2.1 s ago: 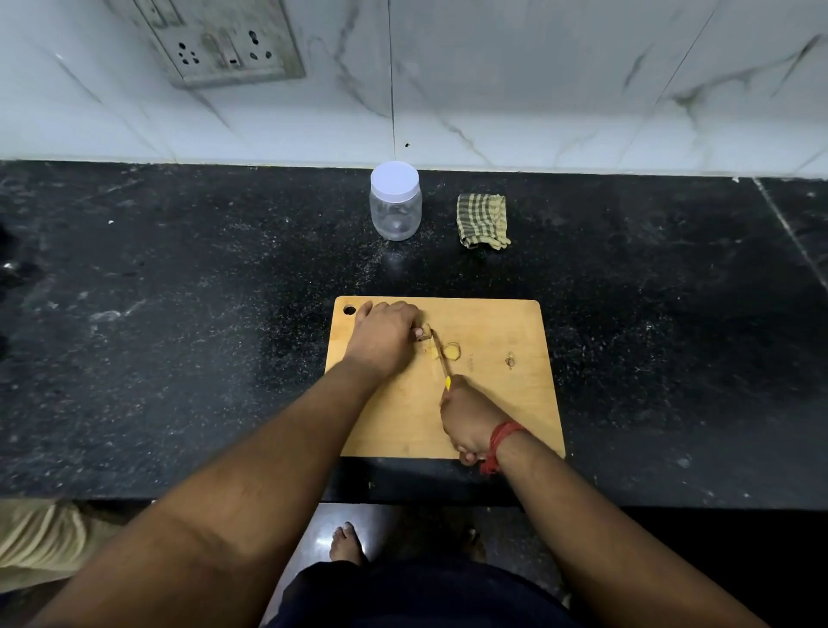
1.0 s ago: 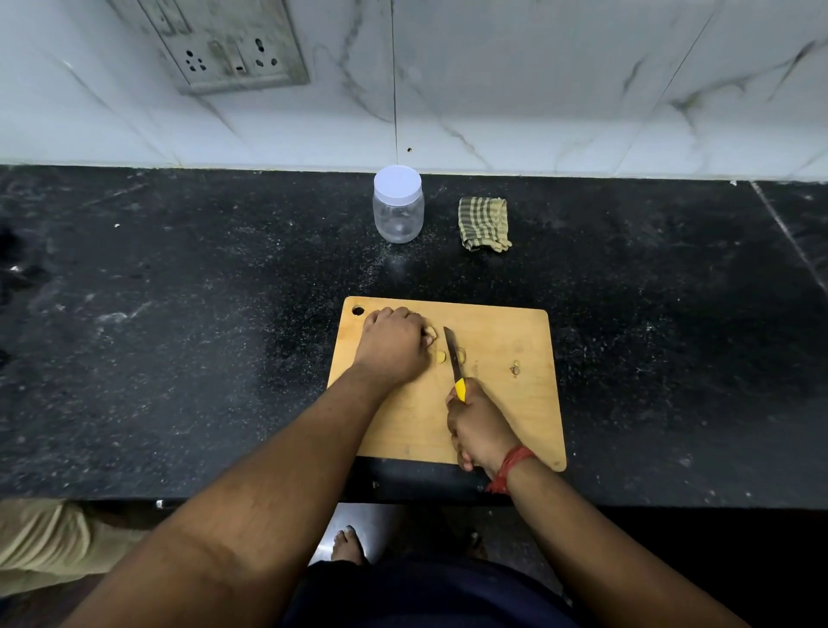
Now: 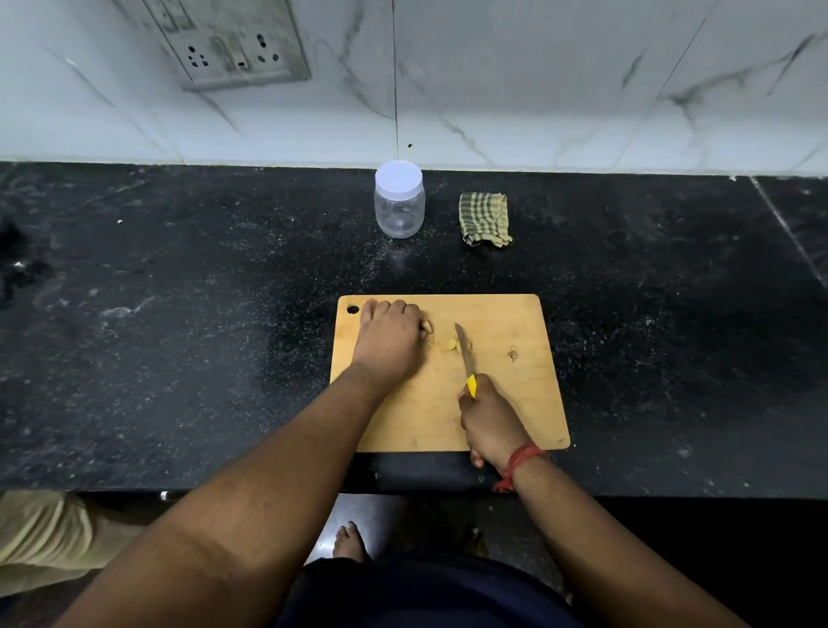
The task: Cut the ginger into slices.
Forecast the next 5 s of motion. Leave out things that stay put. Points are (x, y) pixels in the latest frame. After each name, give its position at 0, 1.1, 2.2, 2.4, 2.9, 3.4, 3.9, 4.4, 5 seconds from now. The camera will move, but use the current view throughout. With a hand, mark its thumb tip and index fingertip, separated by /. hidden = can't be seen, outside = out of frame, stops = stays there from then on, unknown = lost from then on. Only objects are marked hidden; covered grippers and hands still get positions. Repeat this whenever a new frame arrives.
yellow-handled knife: (470, 372) (440, 351) (431, 330) (431, 331) (434, 342) (449, 377) (466, 366) (441, 359) (435, 352)
piece of ginger root: (424, 325) (427, 337) (424, 333) (424, 333) (426, 332) (424, 329) (425, 333) (424, 343) (425, 343)
left hand: (418, 327)/(413, 314) (421, 335)/(420, 340) (415, 334)/(420, 337) (415, 332)/(419, 333) (417, 332)/(420, 335) (416, 327)/(418, 333) (416, 334)/(420, 340) stops
right hand: (462, 387)/(459, 396) (450, 383)/(447, 356) (434, 364)/(433, 349) (436, 372)/(435, 353) (440, 381)/(440, 352) (452, 405)/(440, 404) (459, 390)/(451, 392) (449, 381)/(443, 374) (449, 391)/(441, 372)

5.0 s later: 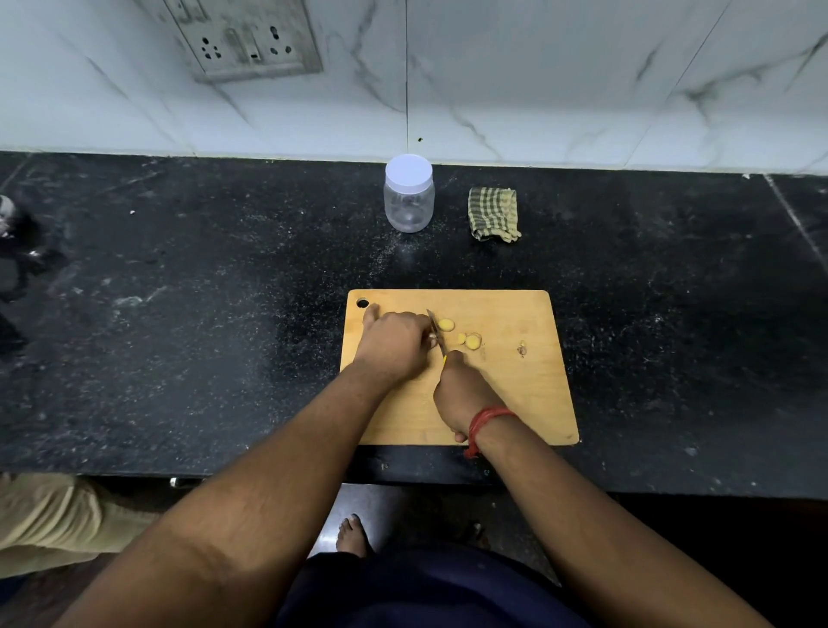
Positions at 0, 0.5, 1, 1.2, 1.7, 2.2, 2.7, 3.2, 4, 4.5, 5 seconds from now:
yellow-handled knife: (442, 346) (440, 343) (442, 342) (441, 340) (451, 361) (464, 384) (480, 362) (480, 349) (471, 342) (456, 349) (444, 350)
piece of ginger root: (432, 337) (430, 335) (432, 335) (431, 332) (435, 335) (433, 334) (431, 337) (430, 334) (386, 332) (400, 333) (411, 336)
left hand: (427, 335)/(426, 335) (425, 334)/(424, 335) (426, 333)/(424, 335) (426, 331)/(425, 335) (429, 335)/(431, 331) (426, 332)/(425, 340) (427, 339)/(423, 338) (428, 335)/(425, 327) (395, 341)/(372, 313) (402, 341)/(396, 315) (410, 349)/(410, 326)
right hand: (456, 385)/(448, 367) (452, 381)/(454, 349) (456, 381)/(461, 349) (458, 378)/(461, 342) (465, 395)/(466, 370) (474, 417)/(464, 416) (476, 385)/(471, 388) (474, 375)/(467, 375) (467, 370)/(458, 368) (451, 372)/(446, 373) (440, 371)/(434, 366)

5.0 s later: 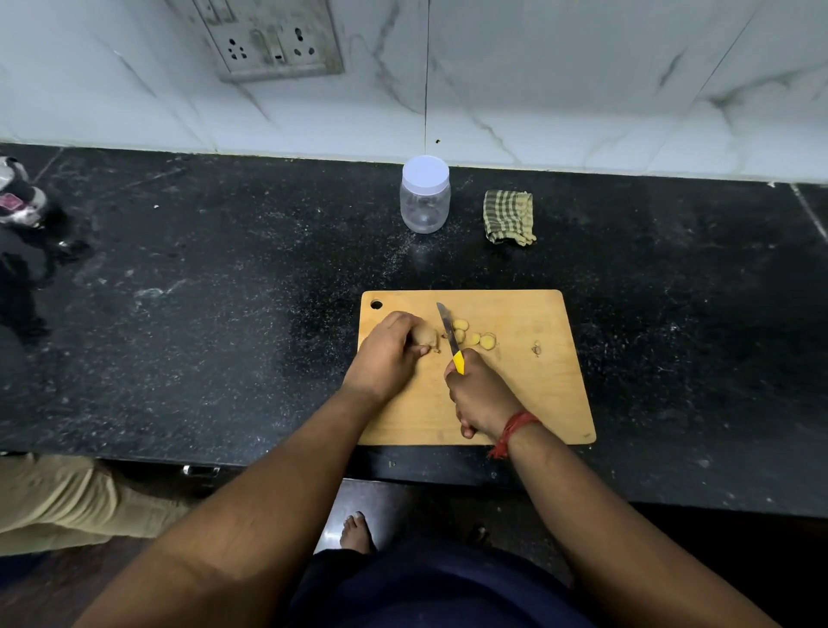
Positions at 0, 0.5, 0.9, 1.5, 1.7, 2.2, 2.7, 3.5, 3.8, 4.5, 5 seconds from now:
yellow-handled knife: (455, 351) (450, 349) (445, 348) (439, 342) (440, 342) (438, 335) (442, 354) (458, 383) (464, 370) (440, 342) (435, 339)
right hand: (451, 372)/(444, 366) (452, 369)/(448, 363) (449, 372)/(445, 363) (452, 382)/(444, 360) (453, 381)/(446, 358) (447, 369)/(433, 359) (458, 392)/(454, 361) (459, 411)/(451, 410) (463, 379)/(459, 388) (450, 370)/(449, 351) (449, 368)/(443, 355)

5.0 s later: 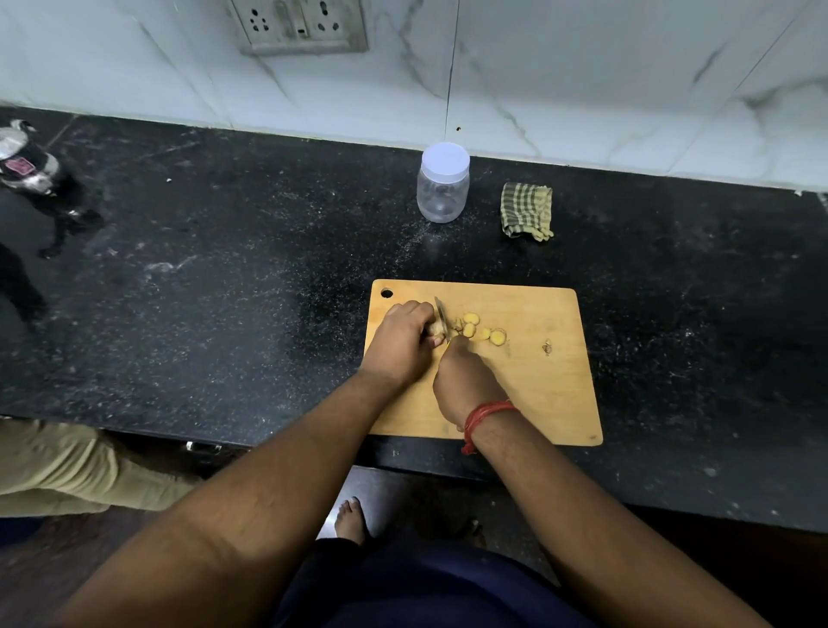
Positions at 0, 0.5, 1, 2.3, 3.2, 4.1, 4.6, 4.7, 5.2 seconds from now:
yellow-handled knife: (446, 330) (445, 326) (446, 330) (475, 373) (450, 331) (447, 325) (446, 325) (447, 326) (455, 355)
right hand: (460, 361)/(453, 347) (450, 361)/(449, 348) (456, 372)/(455, 350) (476, 395)/(469, 393) (460, 362)/(454, 348) (456, 361)/(459, 343) (455, 362)/(455, 351) (457, 360)/(458, 348) (473, 397)/(474, 364)

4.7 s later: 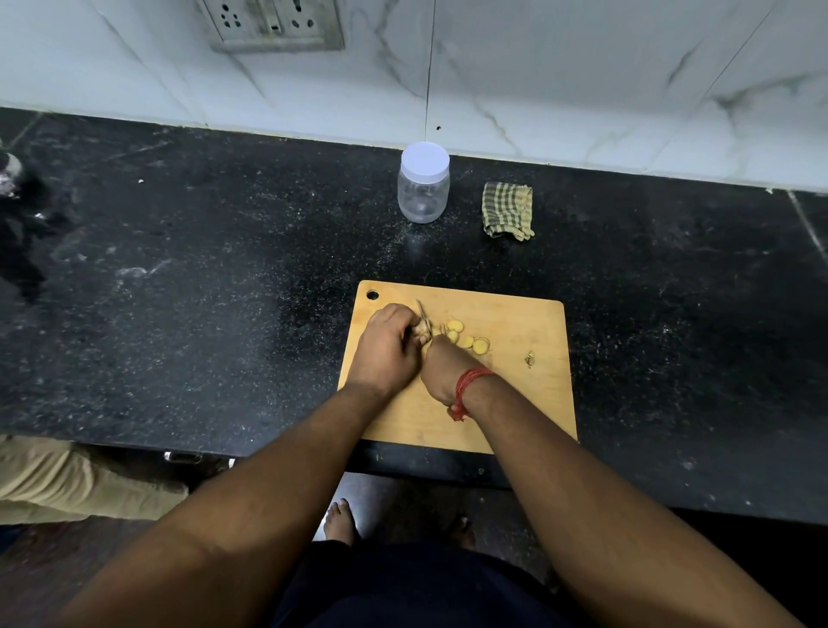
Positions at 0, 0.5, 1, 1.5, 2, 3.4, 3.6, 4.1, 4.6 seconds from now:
yellow-handled knife: (428, 328) (438, 357) (452, 372) (440, 347) (431, 336) (448, 351) (439, 339) (431, 332) (431, 329)
right hand: (439, 363)/(440, 350) (455, 399)/(457, 366) (466, 406)/(449, 400) (453, 376)/(446, 362) (444, 373)/(442, 350) (450, 371)/(441, 369) (446, 364)/(439, 343) stops

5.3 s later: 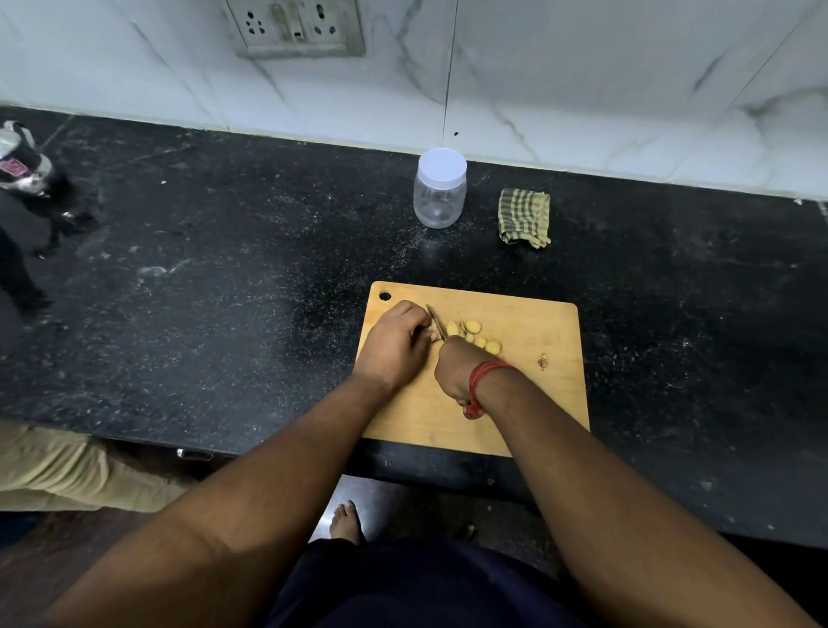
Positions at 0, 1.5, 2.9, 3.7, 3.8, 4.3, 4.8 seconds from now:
yellow-handled knife: (441, 331) (440, 331) (450, 353) (448, 348) (446, 345) (444, 345) (449, 357)
right hand: (458, 373)/(446, 381) (444, 365)/(446, 355) (465, 385)/(453, 377) (464, 380)/(460, 355) (460, 376)/(458, 353) (456, 378)/(458, 353) (471, 394)/(463, 368)

